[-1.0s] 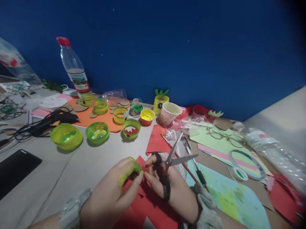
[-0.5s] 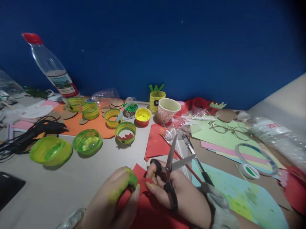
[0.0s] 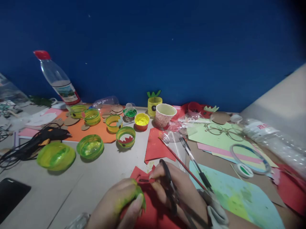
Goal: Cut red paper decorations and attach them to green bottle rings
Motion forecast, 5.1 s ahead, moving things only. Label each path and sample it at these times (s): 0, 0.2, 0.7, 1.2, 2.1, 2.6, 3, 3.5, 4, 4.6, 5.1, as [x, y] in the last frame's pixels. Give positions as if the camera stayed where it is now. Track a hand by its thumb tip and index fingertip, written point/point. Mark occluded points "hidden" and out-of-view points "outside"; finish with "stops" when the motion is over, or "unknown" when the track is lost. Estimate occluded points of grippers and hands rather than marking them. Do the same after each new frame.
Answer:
black-handled scissors: [165, 181] [163, 196] [163, 170] [149, 195] [149, 194] [150, 199] [149, 195] [148, 196] [146, 191] [145, 187] [145, 191]
small red paper piece: [143, 182] [146, 186] [133, 176] [133, 182] [135, 181] [139, 186] [138, 184] [140, 185] [139, 180] [136, 178] [136, 181]
left hand: [144, 191]/[142, 215] [144, 185]/[147, 205] [131, 182]/[138, 172] [128, 188]/[135, 181] [130, 187]/[133, 199] [129, 194]/[132, 208] [128, 191]/[132, 205] [133, 190]/[133, 205] [129, 186]/[133, 195] [128, 183]/[132, 197] [131, 185]/[136, 201]
right hand: [154, 181]/[151, 182] [154, 197]/[145, 199] [156, 192]/[143, 181] outside/[156, 210] outside/[156, 215] outside/[158, 221] outside/[161, 216] outside/[159, 219] outside/[155, 215] outside/[154, 213] outside/[155, 214]

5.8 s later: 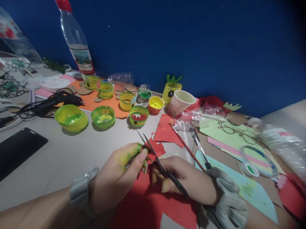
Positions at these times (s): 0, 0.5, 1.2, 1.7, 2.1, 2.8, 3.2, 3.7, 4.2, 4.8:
small red paper piece: [149, 147] [149, 146] [148, 147] [145, 148] [146, 149] [149, 151] [148, 151] stops
right hand: [160, 190]/[160, 188] [156, 188]/[162, 186] [150, 187]/[164, 184] [151, 190]/[165, 184] [149, 193]/[163, 184] [151, 190]/[162, 186] [150, 190]/[163, 186] [150, 188]/[161, 186] [150, 188]/[162, 186] [152, 190]/[161, 187]

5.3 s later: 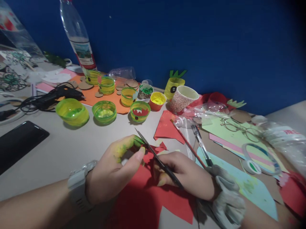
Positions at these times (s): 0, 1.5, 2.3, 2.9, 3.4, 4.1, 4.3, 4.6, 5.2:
small red paper piece: [147, 148] [148, 146] [144, 144] [144, 145] [143, 145] [140, 144] stops
left hand: [142, 148]/[144, 158] [150, 148]/[151, 153] [145, 146]/[146, 156] [145, 146]/[146, 156] [144, 144]/[145, 156] [143, 145]/[140, 157] [142, 145]/[140, 157] stops
right hand: [151, 183]/[163, 180] [146, 178]/[161, 178] [148, 179]/[160, 181] stops

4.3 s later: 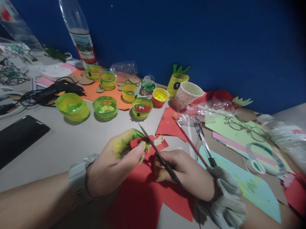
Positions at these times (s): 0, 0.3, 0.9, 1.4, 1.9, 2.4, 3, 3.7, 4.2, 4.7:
small red paper piece: [141, 141] [140, 140] [140, 140] [140, 141] [138, 139] [139, 138] [142, 138] [141, 137] stops
left hand: [144, 142]/[141, 154] [144, 140]/[142, 153] [142, 140]/[140, 154] [142, 142]/[147, 147] [142, 140]/[143, 145] [142, 139]/[142, 148] [143, 141]/[146, 146] [142, 140]/[144, 148] stops

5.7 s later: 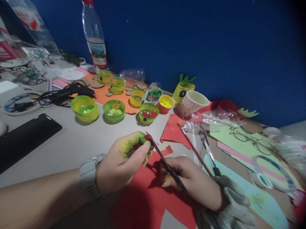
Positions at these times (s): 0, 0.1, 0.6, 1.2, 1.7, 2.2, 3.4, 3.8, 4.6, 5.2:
left hand: [148, 141]/[147, 155] [148, 141]/[147, 154] [149, 142]/[145, 156] [149, 144]/[147, 157] [150, 144]/[146, 158] [149, 146]/[148, 158] [148, 144]/[148, 155] [149, 143]/[144, 156] [147, 144]/[146, 156] [149, 147]/[151, 155]

